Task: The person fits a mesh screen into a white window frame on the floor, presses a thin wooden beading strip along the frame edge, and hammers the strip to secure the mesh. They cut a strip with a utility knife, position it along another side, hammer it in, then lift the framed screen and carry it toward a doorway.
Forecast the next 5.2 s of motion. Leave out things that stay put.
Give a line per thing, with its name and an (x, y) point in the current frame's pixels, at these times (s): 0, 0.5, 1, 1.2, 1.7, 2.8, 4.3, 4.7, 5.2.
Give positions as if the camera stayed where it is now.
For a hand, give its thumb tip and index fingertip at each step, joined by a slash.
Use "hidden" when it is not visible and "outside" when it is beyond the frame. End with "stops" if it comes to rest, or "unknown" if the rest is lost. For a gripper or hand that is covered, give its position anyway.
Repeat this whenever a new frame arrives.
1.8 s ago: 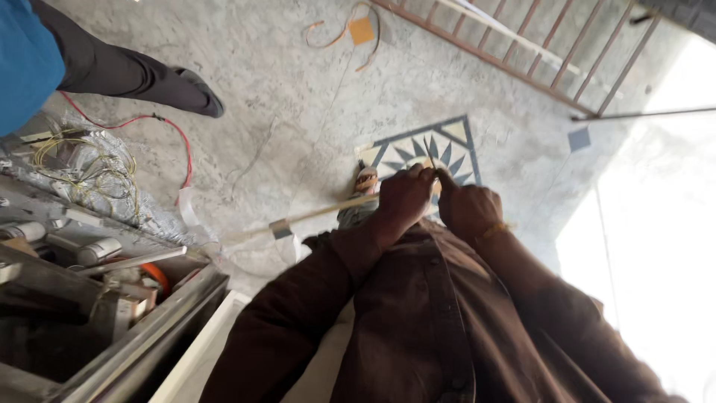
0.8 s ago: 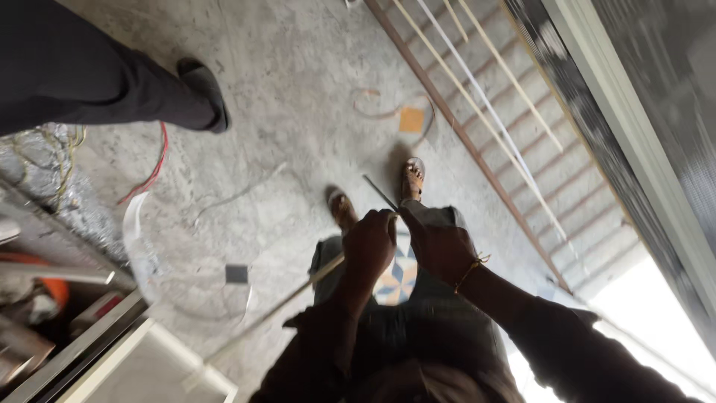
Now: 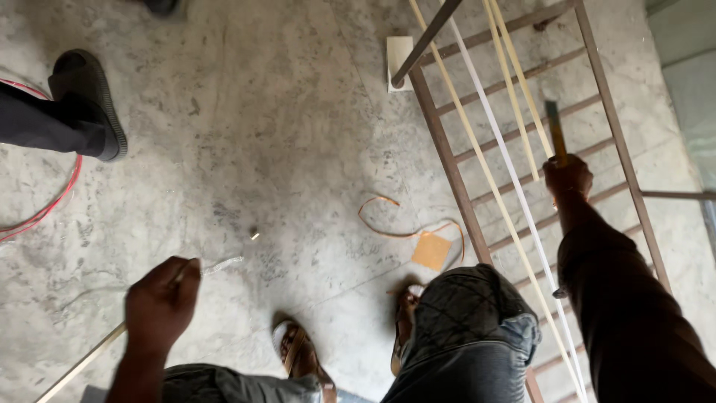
thin wooden beading strip: (95, 353) (152, 265) hidden hidden hidden hidden hidden hidden hidden
thin wooden beading strip: (511, 87) (519, 48) outside outside hidden hidden hidden hidden hidden
yellow cutting blade: (556, 134) (551, 145) outside hidden hidden hidden hidden hidden hidden
left hand: (199, 263)/(195, 268) (164, 258)/(170, 241) unknown
right hand: (538, 159)/(546, 158) (537, 164)/(548, 170) outside unknown

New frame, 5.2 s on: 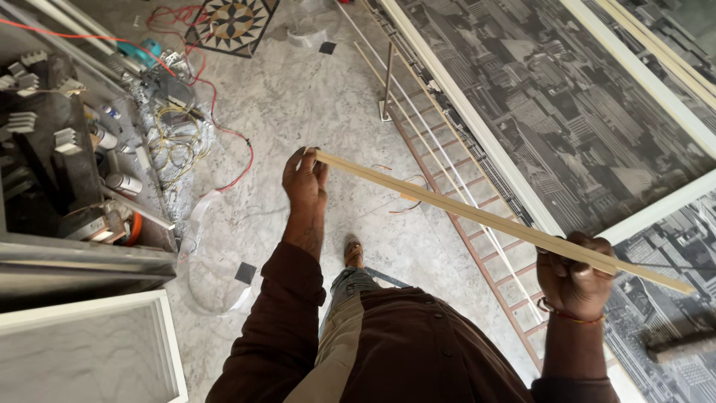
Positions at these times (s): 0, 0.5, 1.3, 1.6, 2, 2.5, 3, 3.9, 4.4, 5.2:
thin wooden beading strip: (475, 215) (480, 210) (483, 212) (500, 216) (504, 212) (508, 217) (519, 226) (452, 223) (454, 220) (458, 214)
thin wooden beading strip: (487, 217) (497, 212) (500, 214) (515, 218) (519, 214) (523, 220) (533, 228) (465, 221) (467, 220) (469, 210)
yellow cutting blade: hidden hidden hidden (669, 267) hidden hidden hidden (551, 210) (528, 203) (512, 192)
left hand: (310, 151)/(306, 147) (342, 148)/(328, 143) (343, 153)/(331, 149) (361, 151)/(349, 146) (364, 150)/(352, 146) (370, 154)/(358, 149) (364, 155)/(365, 157) (483, 232)/(496, 211) (520, 229)/(515, 207) (509, 203)/(503, 196)
right hand: (587, 271)/(585, 255) (633, 288)/(626, 271) (637, 294)/(645, 276) (594, 270)/(596, 257) (588, 260)/(591, 255) (591, 266)/(591, 264) (601, 272)/(600, 264) (494, 226)/(493, 227) (483, 226)/(480, 223) (475, 216)/(471, 223)

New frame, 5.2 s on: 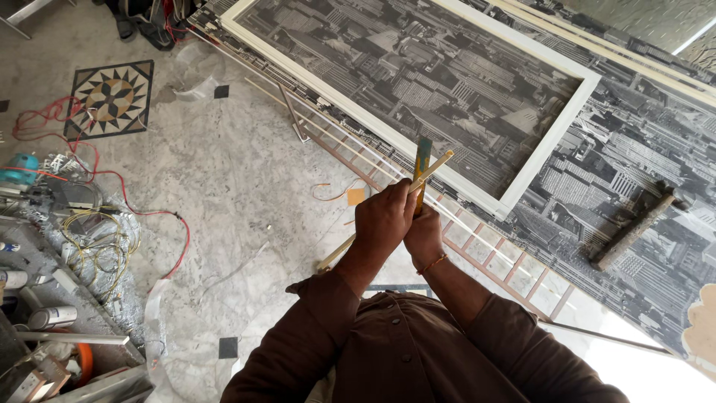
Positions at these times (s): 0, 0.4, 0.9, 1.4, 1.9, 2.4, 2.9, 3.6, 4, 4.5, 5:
thin wooden beading strip: (380, 215) (337, 224) (310, 247) (290, 245) (284, 259) (302, 262) (307, 291) (260, 237) (243, 231) (235, 231) (230, 235)
thin wooden beading strip: (388, 208) (348, 206) (321, 234) (303, 236) (299, 250) (314, 256) (316, 281) (272, 233) (256, 230) (252, 231) (245, 233)
yellow cutting blade: (421, 174) (470, 174) (434, 199) (406, 213) (409, 228) (411, 242) (408, 237) (368, 217) (353, 232) (349, 233) (346, 228)
left hand: (415, 190)/(408, 185) (392, 190)/(387, 184) (393, 212)/(393, 202) (388, 212)/(386, 206) (387, 227)/(391, 222) (391, 242)/(391, 241) (385, 240)/(383, 236) (361, 222)/(360, 218) (344, 234)/(341, 233) (334, 237)/(333, 238) (330, 234)/(330, 237)
right hand: (399, 208)/(399, 216) (441, 207)/(435, 197) (445, 243)/(449, 209) (428, 256)/(415, 224) (419, 256)/(410, 227) (420, 264)/(411, 240) (427, 266)/(413, 238) (379, 249)/(373, 221) (356, 258)/(358, 232) (346, 260)/(351, 240) (344, 257)/(348, 239)

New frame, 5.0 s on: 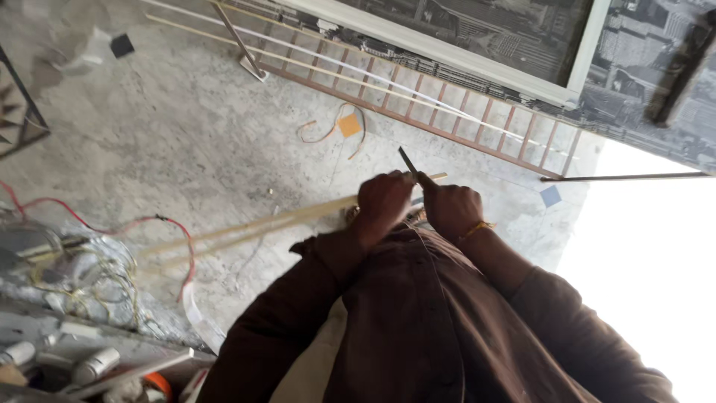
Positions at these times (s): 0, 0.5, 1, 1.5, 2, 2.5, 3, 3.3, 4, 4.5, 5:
thin wooden beading strip: (285, 224) (300, 218) (361, 146) (388, 145) (534, 60) (657, 20) (646, 10) outside outside outside outside
thin wooden beading strip: (293, 214) (302, 208) (366, 144) (399, 138) (550, 54) (671, 13) outside outside stops
yellow cutting blade: (413, 169) (425, 205) (473, 188) (528, 169) (594, 128) (659, 44) (700, 30) (689, 33) (689, 33) hidden hidden
left hand: (401, 183)/(399, 185) (412, 159)/(409, 157) (388, 134)/(373, 157) (254, 32)/(294, 48) outside (573, 65)/(562, 73) (555, 68)/(543, 80) (553, 75)/(544, 84) outside outside outside
right hand: (436, 204)/(429, 182) (440, 223)/(420, 200) (490, 220)/(480, 216) (536, 204)/(531, 200) (581, 147)/(569, 147) (655, 65)/(654, 69) (658, 67)/(667, 65) (619, 70)/(623, 81) outside outside outside

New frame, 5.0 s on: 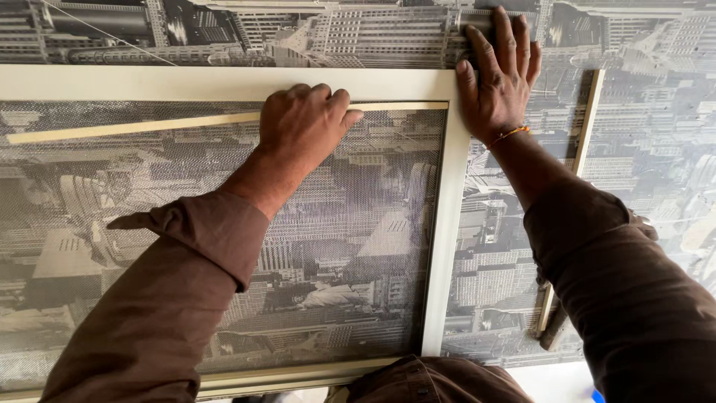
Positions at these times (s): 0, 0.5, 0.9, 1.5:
thin wooden beading strip: (235, 119) (237, 135) (236, 124) (294, 182)
left hand: (360, 121)/(333, 110) (366, 122)/(340, 118) (365, 120)/(338, 108) (378, 147)/(356, 149)

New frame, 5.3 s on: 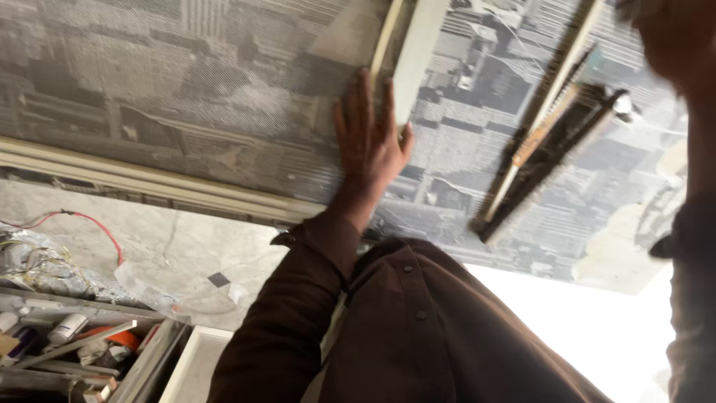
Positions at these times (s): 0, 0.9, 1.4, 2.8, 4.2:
thin wooden beading strip: (377, 62) (378, 66) (387, 57) (401, 61) (421, 57)
hammer with dark wooden handle: (556, 166) outside hidden hidden outside
left hand: (409, 126)/(383, 79) (415, 99)/(387, 68) (427, 102)/(398, 73) (429, 97)/(400, 67) (435, 97)/(413, 68)
right hand: (616, 31)/(619, 11) outside outside outside outside

